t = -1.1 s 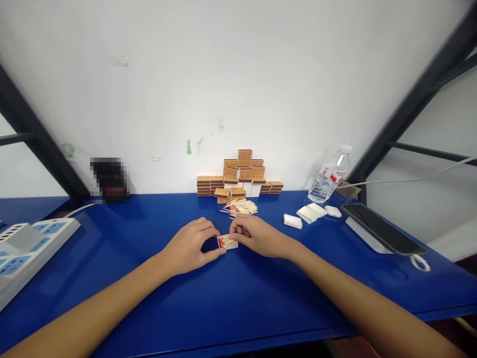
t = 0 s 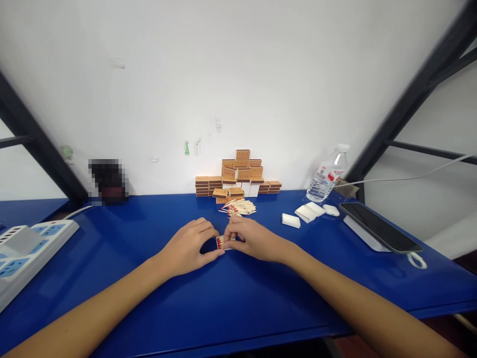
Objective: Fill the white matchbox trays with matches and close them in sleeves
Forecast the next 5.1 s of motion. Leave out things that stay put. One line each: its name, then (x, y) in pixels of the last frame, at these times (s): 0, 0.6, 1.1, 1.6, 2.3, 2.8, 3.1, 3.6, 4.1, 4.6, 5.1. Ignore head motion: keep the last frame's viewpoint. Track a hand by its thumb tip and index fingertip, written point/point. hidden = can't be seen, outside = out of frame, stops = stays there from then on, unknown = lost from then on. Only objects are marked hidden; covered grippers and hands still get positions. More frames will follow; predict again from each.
small bunch of red-tipped matches: hidden hidden hidden hidden (233, 213) (233, 220) (233, 223) (232, 224) (224, 237) stops
right hand: (226, 245)/(226, 245) (231, 243)/(226, 245) (234, 232)/(232, 235) (234, 221)/(234, 219) (234, 219)/(235, 217) (237, 220)/(238, 222) (237, 222)/(238, 225) (238, 221)/(240, 225) (231, 235)/(229, 238) (231, 238)/(232, 242) (232, 232)/(233, 234)

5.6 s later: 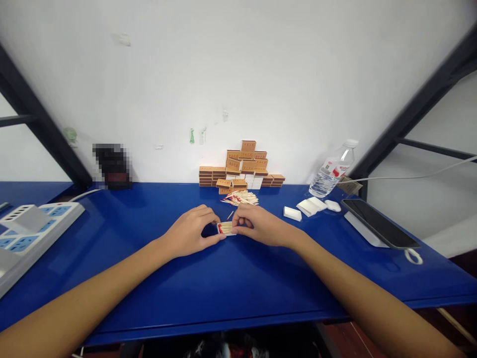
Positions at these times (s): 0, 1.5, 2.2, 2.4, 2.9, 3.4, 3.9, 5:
small bunch of red-tipped matches: hidden (242, 203) (227, 226) stops
right hand: (235, 228)/(236, 228) (243, 206)/(247, 206) (230, 225)/(233, 226) (231, 229)/(232, 228) (232, 228)/(232, 229) (231, 225)/(234, 228) (233, 230)/(235, 230) (228, 226)/(231, 228)

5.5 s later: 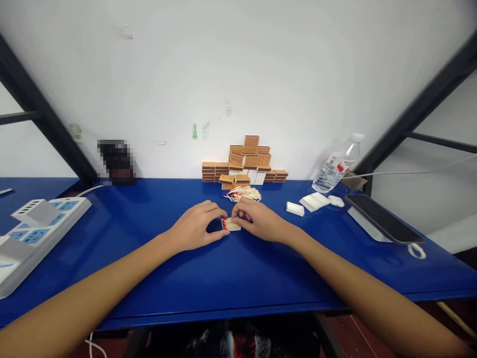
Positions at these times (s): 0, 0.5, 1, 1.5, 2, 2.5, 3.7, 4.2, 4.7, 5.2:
right hand: (234, 220)/(235, 221) (237, 219)/(233, 221) (234, 222)/(233, 222) (236, 218)/(235, 221) (245, 204)/(249, 205) (242, 216)/(244, 219) (234, 222)/(235, 222) stops

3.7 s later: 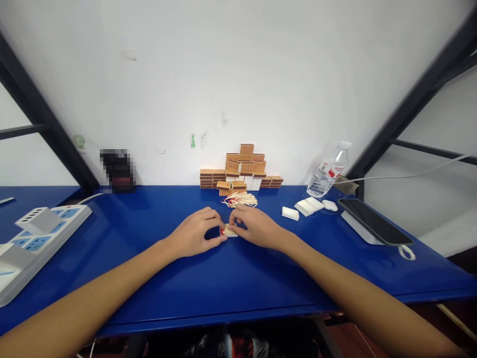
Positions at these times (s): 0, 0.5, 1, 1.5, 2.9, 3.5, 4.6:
orange-brown matchbox sleeve: (274, 178) (274, 178) (274, 178) (274, 178) (274, 178) (277, 176) (212, 206)
left hand: (226, 237)/(225, 232) (225, 235)/(225, 232) (226, 235)/(224, 231) (226, 235)/(224, 232) (224, 232)/(225, 225) (226, 233)/(227, 208) (212, 213)/(209, 199)
right hand: (232, 226)/(233, 226) (233, 227)/(236, 229) (232, 227)/(234, 229) (230, 227)/(233, 228) (251, 196)/(252, 198) (282, 173)/(286, 178) (235, 237)/(234, 224)

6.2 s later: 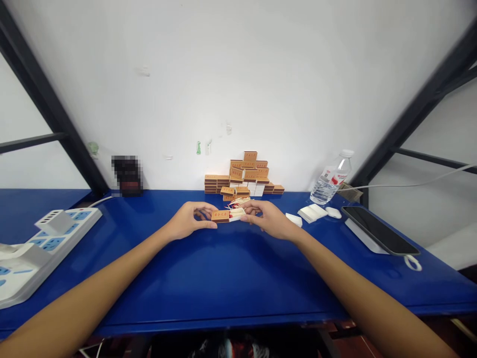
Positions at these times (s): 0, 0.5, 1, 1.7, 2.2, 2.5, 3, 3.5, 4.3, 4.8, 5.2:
orange-brown matchbox sleeve: (220, 216) (222, 215) (227, 214) (220, 176) (222, 175) stops
white matchbox tray: (294, 220) (294, 220) (294, 220) (294, 220) (294, 220) (294, 220) (293, 220) (237, 234) (229, 233) stops
a few red-tipped matches: hidden hidden hidden hidden hidden hidden hidden hidden (243, 211) (250, 211) (253, 208)
left hand: (218, 227)/(219, 214) (219, 226)/(221, 213) (226, 224)/(225, 209) (219, 178)/(217, 171) (220, 178)/(218, 178) (216, 172)/(215, 173) (205, 209)/(203, 209) (231, 243)/(230, 221) (227, 239)/(228, 230) stops
right hand: (239, 219)/(238, 213) (238, 220)/(238, 211) (223, 230)/(228, 203) (258, 201)/(256, 200) (280, 188)/(278, 190) (290, 186)/(287, 188) (295, 228)/(293, 216) (245, 223)/(248, 219) (243, 214)/(246, 214) (253, 212)/(255, 213) (255, 208)/(256, 210)

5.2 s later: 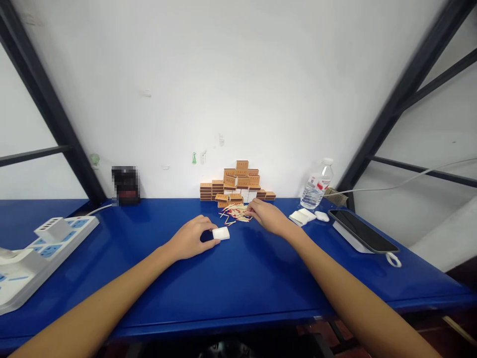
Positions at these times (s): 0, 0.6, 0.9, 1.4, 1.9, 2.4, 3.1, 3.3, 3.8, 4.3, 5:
a few red-tipped matches: (245, 212) (220, 235) stops
left hand: (219, 241)/(221, 232) (220, 242)/(221, 235) (220, 243)/(222, 234) (220, 244)/(221, 234) (220, 244)/(222, 233) (219, 241)/(222, 231) (219, 241)/(221, 222) (220, 242)/(222, 223) (218, 239)/(220, 221) (217, 240)/(219, 220) (193, 212)/(187, 214)
right hand: (247, 212)/(248, 214) (222, 236)/(223, 235) (231, 228)/(231, 229) (229, 232)/(230, 235) (229, 235)/(228, 238) (234, 225)/(231, 222) (226, 229)/(226, 233) (230, 221)/(224, 219) (228, 218)/(234, 219) (227, 225)/(230, 227) (220, 218)/(223, 219)

